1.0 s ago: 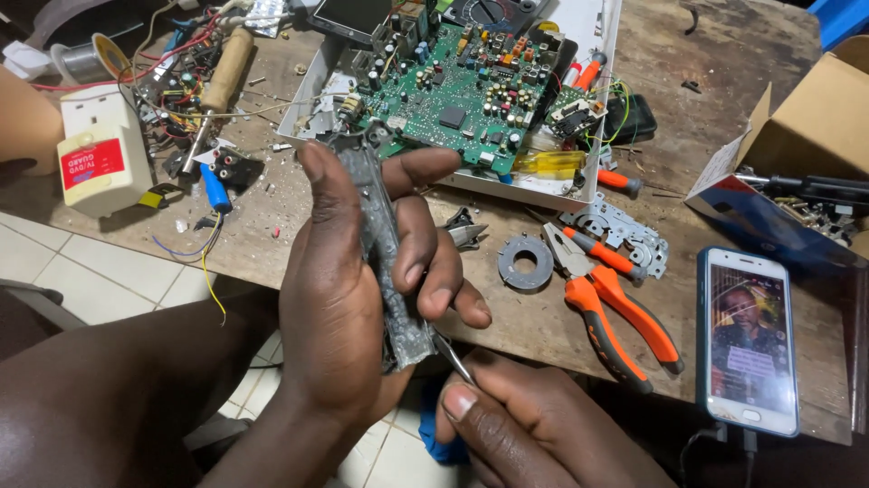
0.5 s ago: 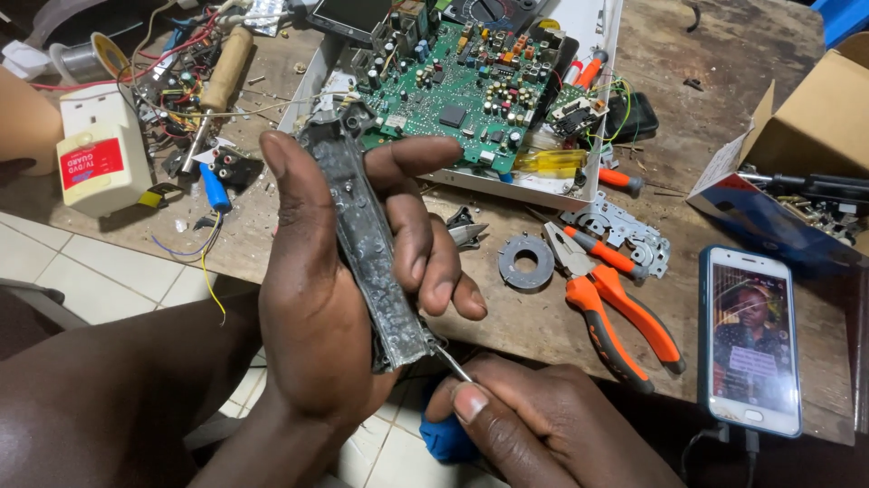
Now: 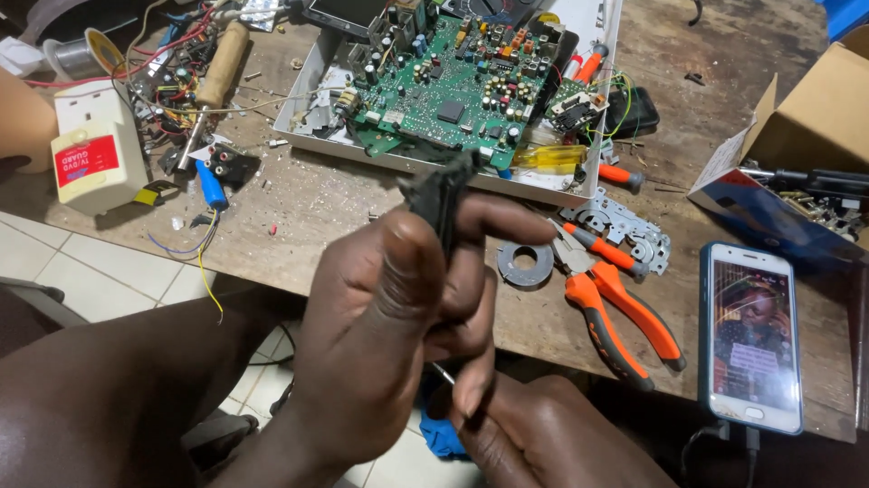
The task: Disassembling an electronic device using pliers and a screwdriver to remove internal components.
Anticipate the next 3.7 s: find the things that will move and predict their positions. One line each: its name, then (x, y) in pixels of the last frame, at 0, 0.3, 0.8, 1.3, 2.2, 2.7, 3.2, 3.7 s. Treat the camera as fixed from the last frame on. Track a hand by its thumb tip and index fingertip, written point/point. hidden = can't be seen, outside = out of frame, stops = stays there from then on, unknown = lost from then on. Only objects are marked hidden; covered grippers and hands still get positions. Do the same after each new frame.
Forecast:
long grey-black plastic device part: (441, 230) (433, 230) (379, 260) (387, 258) (434, 265) (397, 257) (409, 258) (413, 258)
small flathead screwdriver: (452, 382) (456, 398) (467, 363) (465, 359) (457, 369) (489, 358) (485, 344) (482, 341)
left hand: (408, 224)/(541, 233) (400, 209)/(524, 248) (301, 150)/(449, 179) (303, 152)/(465, 179) (393, 187)/(459, 279) (337, 151)/(470, 196) (347, 150)/(487, 197) (364, 156)/(494, 207)
right hand: (446, 411)/(471, 449) (442, 414)/(449, 453) (450, 386)/(470, 415) (450, 382)/(459, 432) (456, 388)/(441, 438) (462, 366)/(458, 410) (481, 361)/(444, 386) (483, 356)/(437, 372)

